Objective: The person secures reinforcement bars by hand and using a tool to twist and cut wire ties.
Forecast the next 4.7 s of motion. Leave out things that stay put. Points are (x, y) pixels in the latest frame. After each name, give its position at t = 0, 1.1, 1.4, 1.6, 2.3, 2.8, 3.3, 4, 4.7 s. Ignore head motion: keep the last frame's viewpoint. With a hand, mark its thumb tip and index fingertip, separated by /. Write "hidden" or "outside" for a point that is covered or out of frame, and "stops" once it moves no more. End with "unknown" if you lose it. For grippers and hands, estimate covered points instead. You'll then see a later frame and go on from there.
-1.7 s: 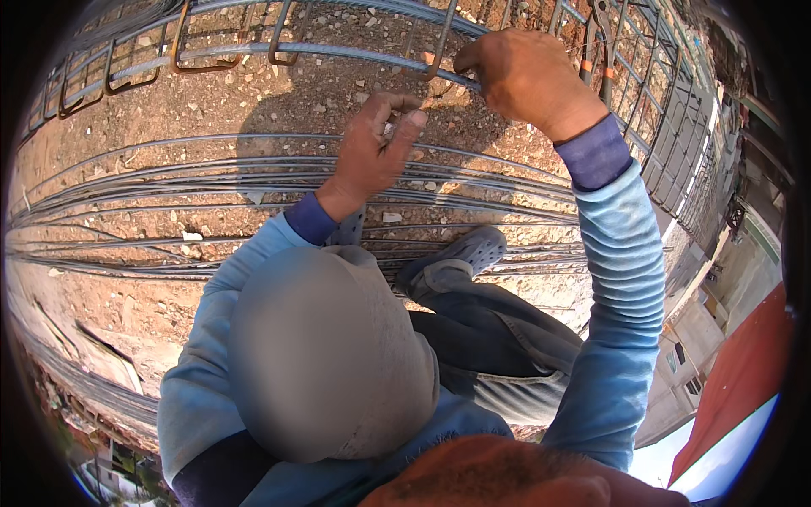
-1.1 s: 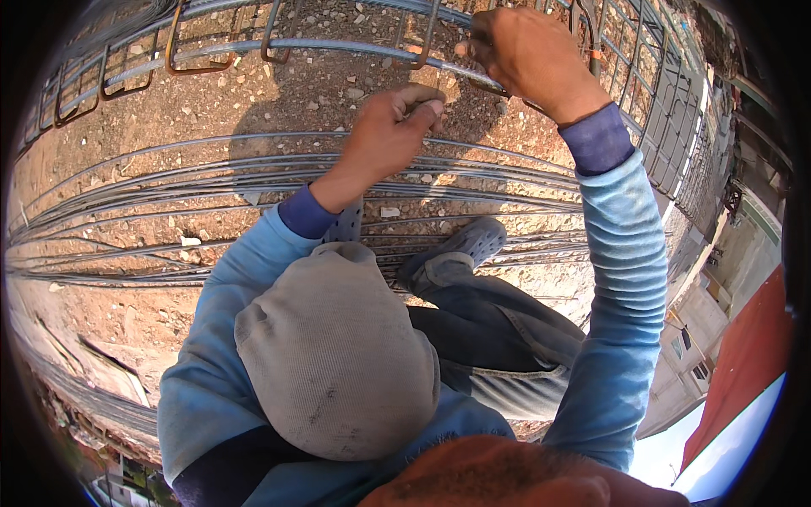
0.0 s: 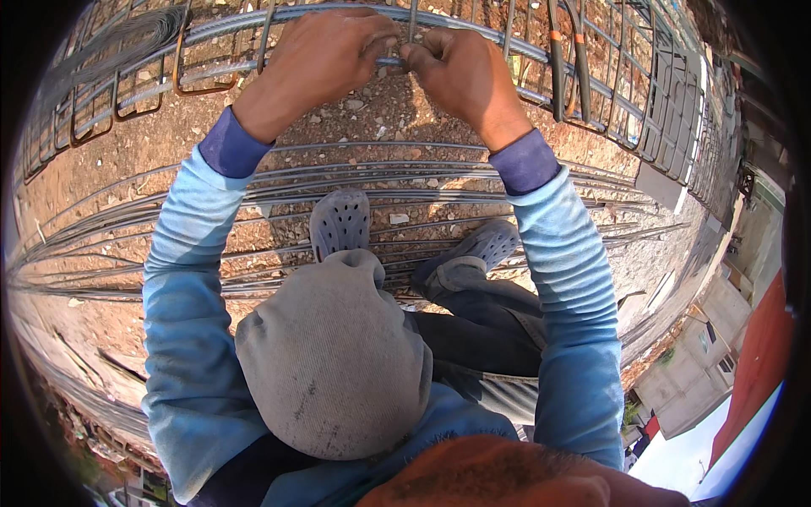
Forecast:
pincers with black and orange handles: (568, 41) (568, 41) (568, 41) (568, 41) (568, 41) (568, 41) (566, 33) (567, 95) (437, 160)
thin tie wire: (397, 53) (397, 41) (399, 53) (401, 50) (406, 71) (418, 76) (407, 81) (409, 92) (406, 93)
left hand: (385, 41)/(393, 29) (387, 35)/(383, 21) (389, 43)/(386, 32) (396, 47)/(396, 37) (417, 64)/(394, 67) (421, 81)/(387, 81) (412, 96)/(390, 59) (401, 115)/(407, 114) (398, 115)/(402, 109)
right hand: (405, 49)/(425, 63) (413, 52)/(430, 65) (410, 58)/(424, 65) (409, 59)/(423, 65) (402, 89)/(419, 90) (413, 82)/(420, 98) (535, 53)/(569, 35) (546, 114)/(546, 108) (433, 188)/(436, 185)

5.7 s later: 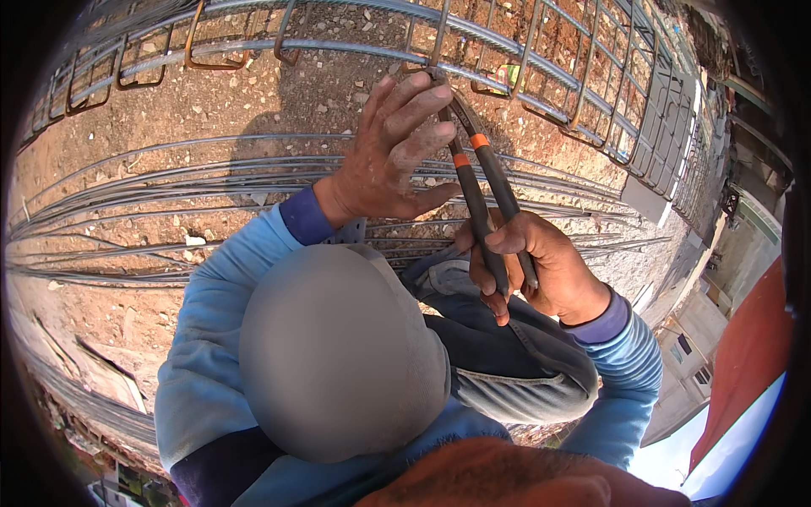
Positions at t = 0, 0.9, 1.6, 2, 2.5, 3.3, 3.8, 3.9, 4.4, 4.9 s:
pincers with black and orange handles: (474, 158) (509, 115) (484, 84) (509, 154) (425, 165) (414, 170) (446, 175) (454, 172) (502, 132) (479, 113)
thin tie wire: hidden hidden (390, 53) (436, 92) (424, 76) (425, 77) (413, 96) (407, 92) (376, 86) hidden
left hand: (463, 172)/(451, 109) (488, 156)/(482, 102) (415, 86)/(411, 79) (413, 102)/(403, 80) (437, 115)/(457, 123) (447, 95)/(431, 131) (420, 111)/(426, 128) (411, 108)/(418, 133) (377, 104)/(368, 96) unknown
right hand: (501, 236)/(462, 248) (595, 172)/(586, 113) (569, 98)/(551, 45) (553, 228)/(561, 179) (411, 206)/(425, 198) (379, 210)/(391, 218) (433, 220)/(437, 233) (445, 218)/(443, 230) (535, 170)/(526, 151) (539, 137)/(538, 120)

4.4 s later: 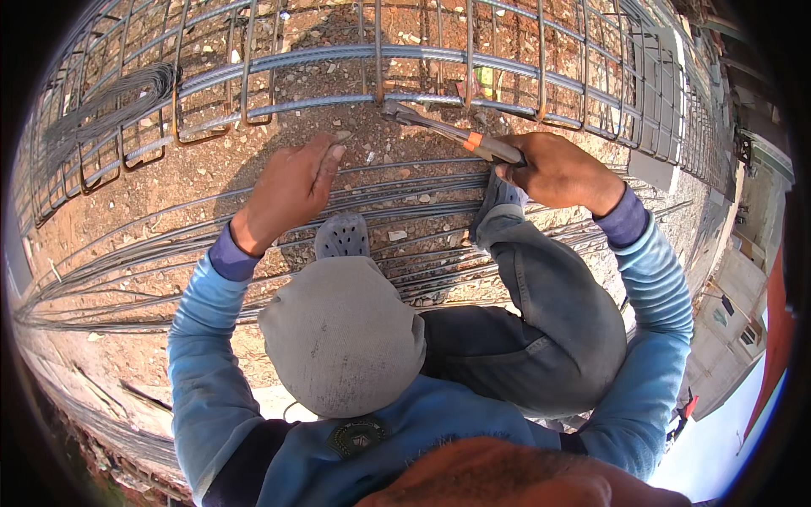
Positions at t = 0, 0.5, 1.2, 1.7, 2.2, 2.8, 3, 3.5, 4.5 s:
pincers with black and orange handles: (471, 141) (440, 130) (536, 79) stops
thin tie wire: (337, 132) hidden hidden (567, 22) (566, 44) (556, 31) (537, 30) (524, 22) (504, 7)
left hand: (339, 149)/(334, 141) outside outside/(583, 17) outside/(561, 20) (567, 66)/(553, 49) (555, 50)/(534, 47) (546, 44)/(525, 47) (530, 29)/(511, 32) outside
right hand: (505, 173)/(497, 155) (508, 137)/(503, 120) (569, 95)/(570, 53) (568, 40)/(544, 35) (582, 23)/(576, 17) (566, 26)/(558, 24) (538, 13)/(541, 17) (537, 16)/(529, 16) (521, 16)/(522, 20)

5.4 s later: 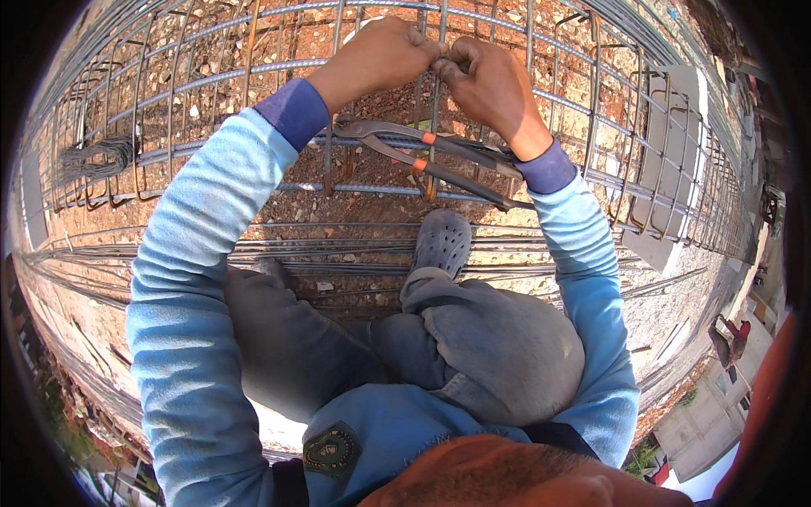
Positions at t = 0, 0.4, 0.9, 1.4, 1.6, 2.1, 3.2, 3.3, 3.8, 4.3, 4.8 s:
pincers with black and orange handles: (427, 153) (427, 153) (427, 153) (427, 153) (427, 153) (427, 153) (539, 135) (530, 117) (510, 56) (517, 121) (527, 111)
thin tie wire: (441, 56) (454, 56) (446, 50) (457, 53) (450, 52) (438, 67) hidden hidden hidden hidden hidden
left hand: (440, 46)/(421, 61) (457, 41)/(445, 57) (434, 39)/(422, 41) (449, 70)/(429, 46) (436, 65)/(432, 52) (433, 55)/(412, 49) (527, 77)/(549, 121) (523, 69)/(538, 107) (508, 33)/(551, 50) (514, 84)/(536, 110) (520, 65)/(551, 96)
right hand: (439, 66)/(445, 62) (439, 79)/(450, 60) (450, 47)/(472, 59) (447, 43)/(462, 57) (447, 40)/(468, 58) (444, 94)/(455, 84) (574, 170)/(575, 153) (576, 147)/(582, 133) (579, 66)/(536, 12) (565, 189)/(569, 163) (565, 152)/(571, 165)

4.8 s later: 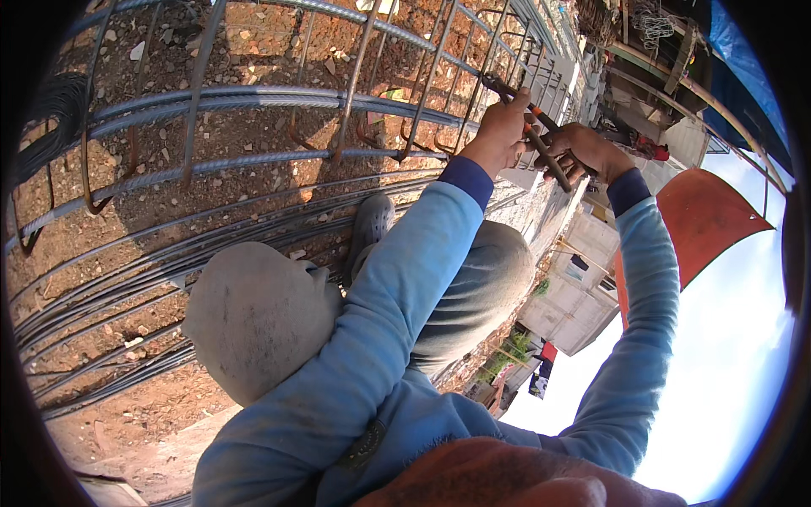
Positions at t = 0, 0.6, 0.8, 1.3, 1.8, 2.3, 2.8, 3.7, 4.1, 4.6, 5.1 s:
pincers with black and orange handles: (531, 122) (545, 108) (548, 103) (549, 83) (548, 94) (539, 115) (537, 125) (540, 111) (530, 117) (545, 120) (538, 136)
left hand: (527, 91)/(532, 109) (520, 66)/(537, 92) (519, 59)/(542, 88) (520, 65)/(542, 80) (520, 83)/(520, 92) (527, 88)/(538, 104) (528, 79)/(535, 94) (530, 82)/(546, 97) (533, 86)/(536, 89) (526, 64)/(535, 84) (530, 77)/(531, 93)
right hand: (553, 150)/(542, 150) (580, 132)/(572, 98) (587, 125)/(583, 89) (590, 87)/(577, 55) (573, 102)/(571, 91) (550, 133)/(559, 139) (555, 155)/(565, 126) (560, 121)/(564, 112) (537, 130)/(544, 126) (568, 134)/(569, 113) (537, 139)/(541, 134)

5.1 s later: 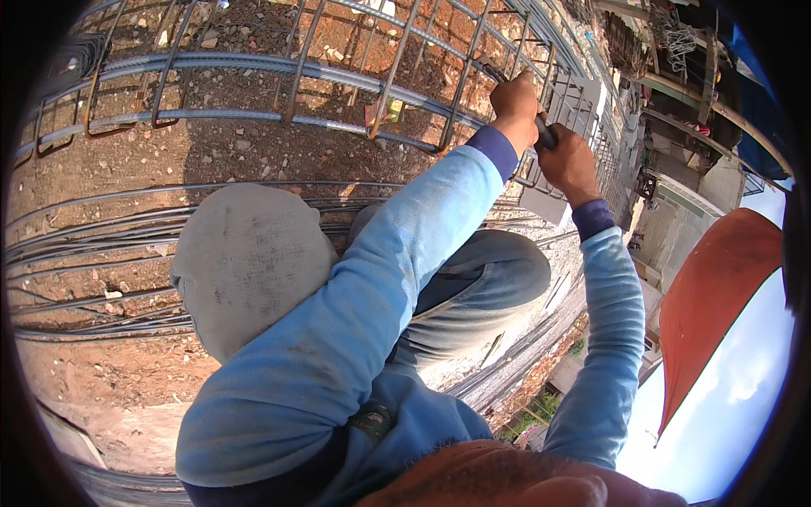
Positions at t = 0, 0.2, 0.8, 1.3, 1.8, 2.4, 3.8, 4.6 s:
pincers with black and orange handles: (530, 112) (518, 128) (488, 182) stops
left hand: (528, 67)/(533, 85) (550, 85)/(505, 64) unknown
right hand: (545, 138)/(550, 134) (507, 149)/(507, 149) (425, 88)/(442, 55) (137, 61)/(155, 46) (72, 87)/(83, 86) (74, 68)/(85, 73) unknown

